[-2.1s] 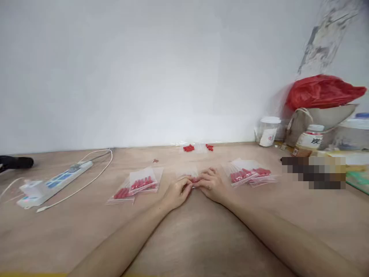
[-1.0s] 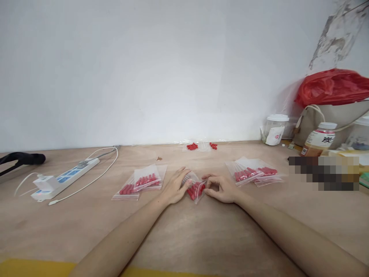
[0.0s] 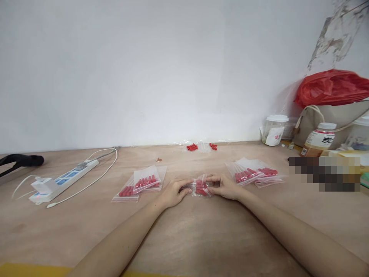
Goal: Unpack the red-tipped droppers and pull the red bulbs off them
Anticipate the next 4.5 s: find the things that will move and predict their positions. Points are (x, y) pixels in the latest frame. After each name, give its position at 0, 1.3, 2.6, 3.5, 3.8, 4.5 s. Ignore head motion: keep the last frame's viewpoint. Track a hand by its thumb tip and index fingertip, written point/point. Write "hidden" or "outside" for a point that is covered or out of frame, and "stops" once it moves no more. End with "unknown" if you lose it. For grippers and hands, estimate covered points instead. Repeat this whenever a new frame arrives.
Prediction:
bunch of red-tipped droppers: hidden (202, 185) (221, 187) (225, 187) (232, 184) (224, 176)
right hand: (206, 191)/(200, 184) (207, 190)/(205, 187) (229, 184)/(225, 182) (227, 191)/(225, 188) (235, 188)/(231, 184) (224, 183)/(221, 182)

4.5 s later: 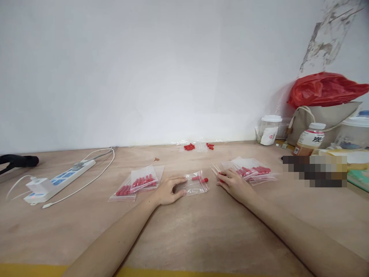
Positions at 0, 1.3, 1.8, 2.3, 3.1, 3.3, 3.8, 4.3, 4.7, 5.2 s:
clear zip bag of droppers: (193, 184) (195, 183) (194, 184) (192, 185) (188, 180) (189, 180) (193, 178) (189, 180) (178, 176) (142, 171)
red-tipped droppers: (198, 179) (198, 179) (197, 180) (196, 183) (216, 166) (230, 161) (225, 173) (223, 178) stops
left hand: (186, 192)/(189, 180) (187, 185)/(189, 178) (187, 186)/(190, 179) (187, 186)/(190, 179) (185, 185)/(188, 179) (184, 183)/(185, 181) (193, 179)/(198, 174) (185, 175)/(183, 168) (177, 168)/(175, 166) (139, 167)/(136, 166)
right hand: (218, 181)/(216, 181) (214, 180)/(213, 179) (198, 182)/(202, 178) (199, 188)/(201, 180) (220, 165)/(220, 164) (232, 164)/(229, 163) (228, 179)/(220, 177) (223, 183)/(218, 180) stops

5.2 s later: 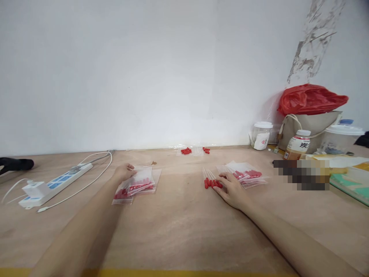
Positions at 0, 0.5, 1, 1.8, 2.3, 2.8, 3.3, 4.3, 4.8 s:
clear zip bag of droppers: (140, 185) (146, 184) (173, 183) (186, 181) (184, 180) (183, 181) (185, 181) (190, 198) (188, 199)
left hand: (138, 171)/(134, 169) (146, 188)/(147, 189) (180, 190)/(180, 194) (189, 186)/(189, 190) (190, 189)/(189, 189) (191, 186)/(193, 188) (188, 184)/(189, 188) (184, 195)/(183, 194) (184, 193)/(183, 193)
right hand: (217, 187)/(215, 182) (216, 187)/(215, 183) (217, 187)/(215, 183) (208, 190)/(203, 187) (197, 187)/(194, 187) (196, 186)/(193, 188) (194, 189)/(191, 192) (200, 194)/(194, 192) (195, 200)/(191, 196)

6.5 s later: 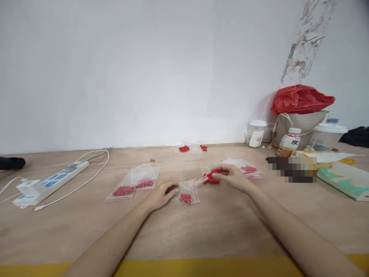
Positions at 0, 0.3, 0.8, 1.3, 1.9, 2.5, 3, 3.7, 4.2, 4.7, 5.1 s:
clear zip bag of droppers: (186, 192) (185, 192) (186, 193) (186, 193) (186, 193) (185, 195) (186, 195) (187, 197) (184, 194) (179, 197) (183, 196)
bunch of red-tipped droppers: (210, 175) (222, 164) (212, 174) (213, 174) (212, 178) (215, 177) (215, 177) (215, 177) hidden hidden hidden
bunch of red-tipped droppers: (185, 198) (185, 198) (185, 198) (185, 198) (185, 198) (186, 197) (190, 195) (198, 193) (214, 172) (203, 168) hidden
left hand: (178, 190)/(181, 186) (177, 188)/(181, 185) (181, 192)/(185, 188) (181, 192)/(185, 188) (178, 190)/(183, 186) (179, 198)/(188, 186) (182, 202)/(187, 186) (182, 203)/(188, 188) (176, 202)/(182, 188) (193, 214)/(199, 197) (180, 189)/(182, 184)
right hand: (214, 175)/(211, 172) (222, 165)/(222, 162) (212, 176)/(209, 174) (212, 175)/(209, 171) (209, 181)/(206, 182) (191, 206)/(188, 198) (193, 196)/(193, 192) (203, 196)/(199, 194) (217, 172)/(216, 170) (202, 170)/(197, 169) (197, 184)/(198, 182)

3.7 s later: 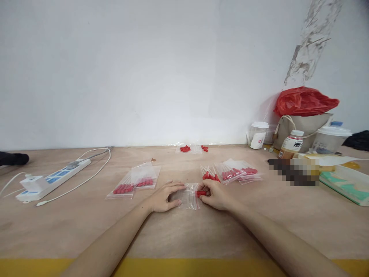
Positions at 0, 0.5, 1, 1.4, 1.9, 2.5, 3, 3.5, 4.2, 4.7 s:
clear zip bag of droppers: (187, 196) (185, 194) (179, 196) (183, 195) (179, 199) (143, 170) stops
clear zip bag of droppers: (123, 188) (123, 188) (123, 188) (123, 188) (123, 188) (123, 188) (121, 189) (112, 180) (180, 187) (184, 191)
bunch of red-tipped droppers: (198, 193) (214, 172) (203, 168) hidden hidden hidden hidden hidden hidden hidden
left hand: (181, 203)/(188, 187) (176, 201)/(182, 187) (193, 214)/(199, 197) (181, 189)/(182, 184) (176, 189)/(173, 189) (140, 168)/(138, 166) (128, 182)/(122, 181) (111, 172)/(107, 171) (172, 184)/(172, 179) (184, 201)/(188, 186)
right hand: (203, 196)/(199, 194) (217, 172)/(217, 170) (202, 171)/(197, 169) (197, 184)/(198, 183) (209, 174)/(210, 171) (209, 176)/(205, 177) (210, 178)/(207, 176) (212, 176)/(210, 172) (199, 190)/(196, 188) (203, 189)/(204, 193)

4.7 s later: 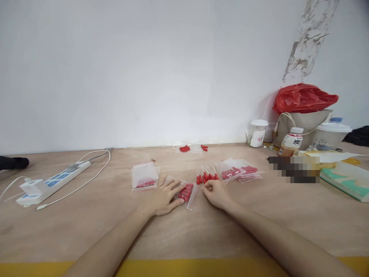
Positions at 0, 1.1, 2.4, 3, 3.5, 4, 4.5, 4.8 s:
clear zip bag of droppers: (182, 192) (186, 205) (186, 205) (185, 205) (182, 201) (186, 201) stops
left hand: (184, 202)/(188, 186) (197, 196)/(199, 198) (193, 193)/(195, 196) (194, 196)/(191, 199) (189, 186)/(192, 187) (180, 208)/(183, 187) (183, 206)/(188, 190) (183, 208)/(188, 193)
right hand: (203, 189)/(204, 193) (195, 201)/(206, 203) (204, 200)/(200, 201) (199, 196)/(201, 202) (203, 203)/(201, 204) (196, 209)/(192, 199) (192, 209)/(193, 194) (195, 209)/(194, 199)

